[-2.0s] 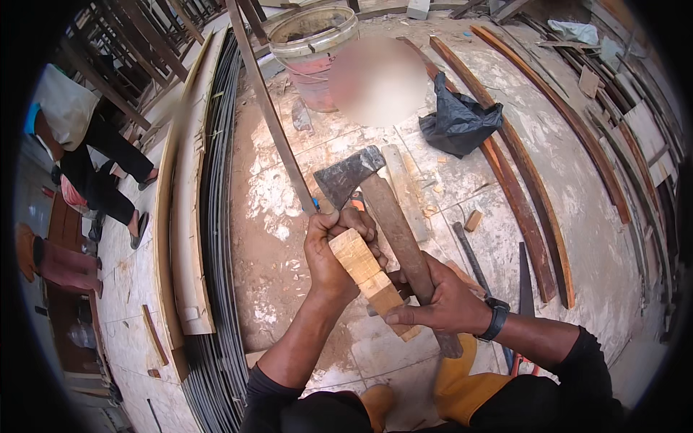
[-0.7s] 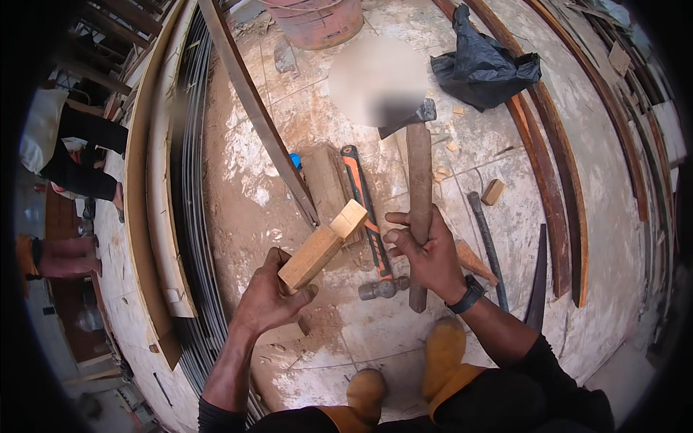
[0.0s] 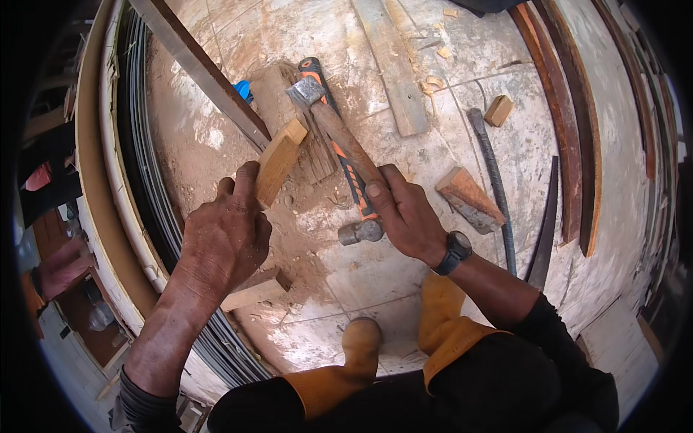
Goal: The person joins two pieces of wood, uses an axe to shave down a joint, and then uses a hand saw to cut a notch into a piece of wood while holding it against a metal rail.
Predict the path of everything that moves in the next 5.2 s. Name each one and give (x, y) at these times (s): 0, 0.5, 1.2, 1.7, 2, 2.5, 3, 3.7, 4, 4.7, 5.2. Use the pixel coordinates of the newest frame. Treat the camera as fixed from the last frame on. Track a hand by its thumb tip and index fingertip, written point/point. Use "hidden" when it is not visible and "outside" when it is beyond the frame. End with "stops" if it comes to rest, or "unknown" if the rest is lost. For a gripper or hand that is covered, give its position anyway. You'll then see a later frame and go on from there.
wooden-handled axe: (342, 137) (316, 131) (360, 181) (469, 155) (544, 135) (570, 62) (496, 154) (442, 133) (437, 137) (436, 152) (439, 150)
notched light wood piece: (278, 162) (233, 135) (255, 158) (340, 71) (412, 85) (496, 116) (358, 85) (355, 101) (357, 101) (363, 113) (339, 95)
left hand: (254, 211)/(249, 168) (225, 141)/(193, 148) (194, 134)/(204, 143) (255, 8)/(267, 18) (351, 4)/(359, 19) (483, 149)/(461, 69) (394, 101)/(365, 65) (389, 117)/(374, 92) (388, 118)/(372, 96) (379, 121)/(367, 94) (379, 114)/(361, 90)
right hand: (371, 185)/(377, 190) (348, 174)/(354, 173) (370, 225)/(381, 212) (455, 213)/(464, 197) (497, 189)/(516, 157) (518, 156)/(537, 112) (498, 255)/(500, 202) (464, 234)/(472, 181) (456, 235)/(465, 183) (449, 231)/(462, 193) (448, 220)/(459, 184)

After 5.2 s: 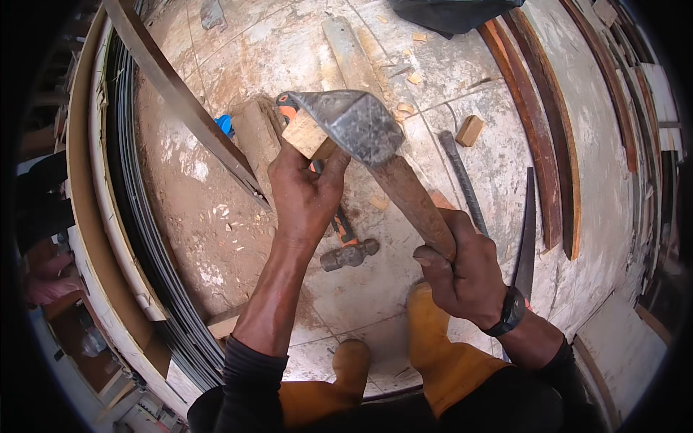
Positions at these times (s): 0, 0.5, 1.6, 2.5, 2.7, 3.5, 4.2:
wooden-handled axe: (400, 184) (411, 181) (442, 176) (421, 141) (393, 191) (447, 142) (453, 150)
notched light wood piece: (309, 136) (324, 156) (327, 161) (321, 165) (340, 160) (320, 156) (351, 146)
left hand: (347, 152)/(329, 130) (354, 167)/(337, 141) (357, 161)/(353, 146) (351, 171)/(336, 145) (358, 172)/(342, 153) (329, 164)/(304, 135) (352, 114)/(382, 128)
right hand: (411, 248)/(421, 213) (424, 259)/(432, 222) (462, 254)/(464, 212) (469, 253)/(462, 204) (441, 260)/(440, 227) (473, 230)/(469, 205) (469, 185)/(473, 184)

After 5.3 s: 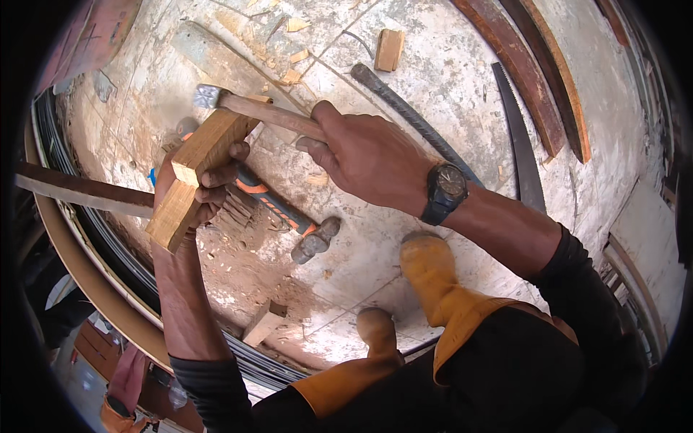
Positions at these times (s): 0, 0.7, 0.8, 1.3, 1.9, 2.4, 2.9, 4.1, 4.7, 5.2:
wooden-handled axe: (265, 113) (272, 150) (241, 211) (279, 300) (261, 295) (273, 279) (270, 334) (271, 340) (308, 388) (264, 375)
notched light wood piece: (205, 160) (229, 195) (225, 207) (262, 226) (240, 250) (244, 266) (244, 251) (246, 255) (238, 253) (234, 253)
left hand: (190, 133)/(240, 132) (254, 200)/(217, 185) (255, 209)/(219, 196) (278, 234)/(249, 207) (267, 245)/(261, 227) (212, 249)/(261, 220) (229, 226)/(256, 227) (227, 234)/(266, 229) (222, 228)/(260, 226) (217, 227)/(258, 223)
right hand: (310, 143)/(326, 126) (308, 253)/(320, 200) (287, 313)/(294, 248) (308, 360)/(311, 307) (301, 349)/(315, 314) (318, 332)/(330, 294) (321, 388)/(321, 338) (322, 391)/(316, 339) (322, 418)/(318, 365) (321, 417)/(320, 369)

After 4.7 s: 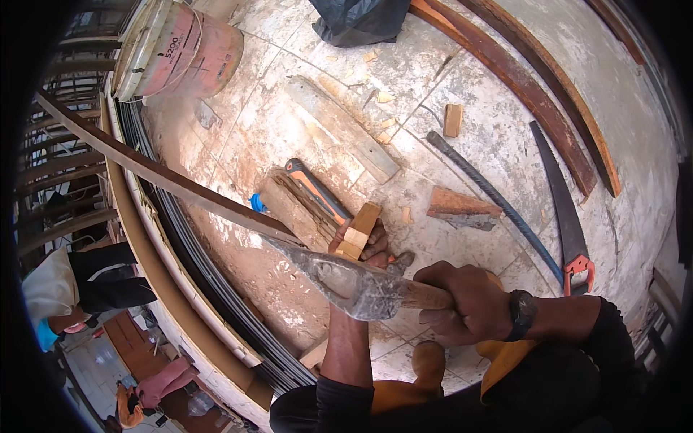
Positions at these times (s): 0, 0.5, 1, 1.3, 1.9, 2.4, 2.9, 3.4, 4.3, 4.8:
wooden-handled axe: (403, 293) (377, 284) (379, 285) (382, 286) (389, 285) (381, 277) (392, 274) (424, 207) (366, 242) (414, 188)
notched light wood piece: (356, 235) (354, 234) (356, 245) (356, 245) (358, 246) (356, 234) (358, 230) (344, 243) (308, 284) (350, 254)
left hand: (347, 219)/(376, 218) (345, 218)/(375, 216) (345, 224)/(378, 217) (345, 223)/(376, 222) (347, 225)/(374, 222) (342, 222)/(367, 219) (345, 217)/(371, 215) (329, 238)/(347, 224) (292, 298)/(295, 270) (296, 266)/(299, 257)
right hand: (408, 315)/(411, 281) (407, 315)/(411, 285) (410, 317)/(412, 290) (412, 318)/(416, 292) (417, 319)/(422, 293) (411, 310)/(416, 282) (412, 297)/(417, 273) (411, 262)/(421, 240) (369, 302)/(358, 265) (406, 255)/(396, 216)

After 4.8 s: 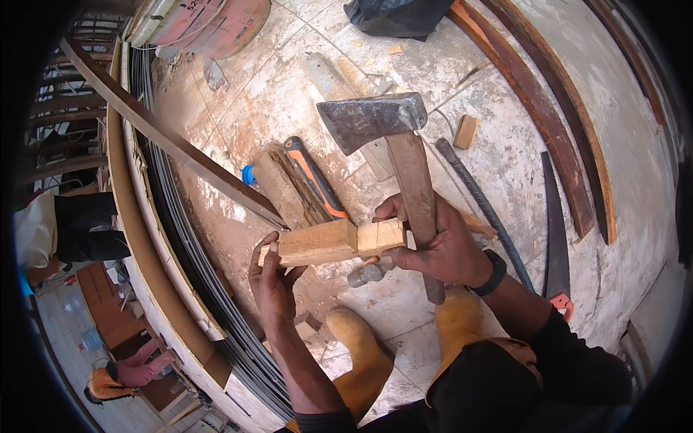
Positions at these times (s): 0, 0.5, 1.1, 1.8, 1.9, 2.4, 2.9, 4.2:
wooden-handled axe: (413, 182) (411, 115) (426, 143) (425, 147) (414, 157) (421, 141) (430, 139) (414, 154)
notched light wood piece: (330, 242) (354, 170) (350, 141) stops
left hand: (270, 246)/(275, 237) (347, 202)/(325, 186) (359, 156)/(334, 130) (353, 156)/(332, 145) stops
right hand: (392, 254)/(388, 209) (402, 149)/(401, 126) (430, 156)/(427, 163) (422, 153)/(423, 159) (413, 160)/(416, 165) (417, 144)/(417, 156) (415, 150)/(418, 160) (414, 149)/(421, 154)

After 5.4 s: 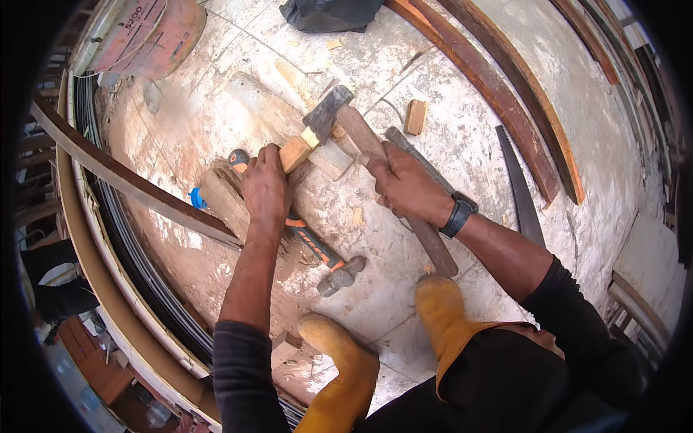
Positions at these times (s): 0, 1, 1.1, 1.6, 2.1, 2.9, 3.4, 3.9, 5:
wooden-handled axe: (372, 150) (374, 158) (376, 146) (406, 154) (389, 198) (399, 201) stops
notched light wood piece: (293, 153) (294, 161) (291, 151) (266, 221) (232, 359) (269, 417) (246, 416) (247, 403) (294, 377)
left hand: (300, 167)/(276, 159) (301, 173)/(277, 166) (300, 169)/(274, 161) (292, 241)/(269, 213) (254, 401)/(222, 356) outside/(242, 407) outside/(222, 430) (248, 427)/(223, 417) (306, 396)/(288, 382)
right hand: (376, 142)/(381, 155) (370, 164)/(377, 176) (373, 155)/(379, 167) (424, 206)/(431, 181) (382, 286)/(371, 245) (333, 421)/(305, 411) (320, 402)/(291, 393) (316, 392)/(287, 371) (339, 377)/(326, 358)

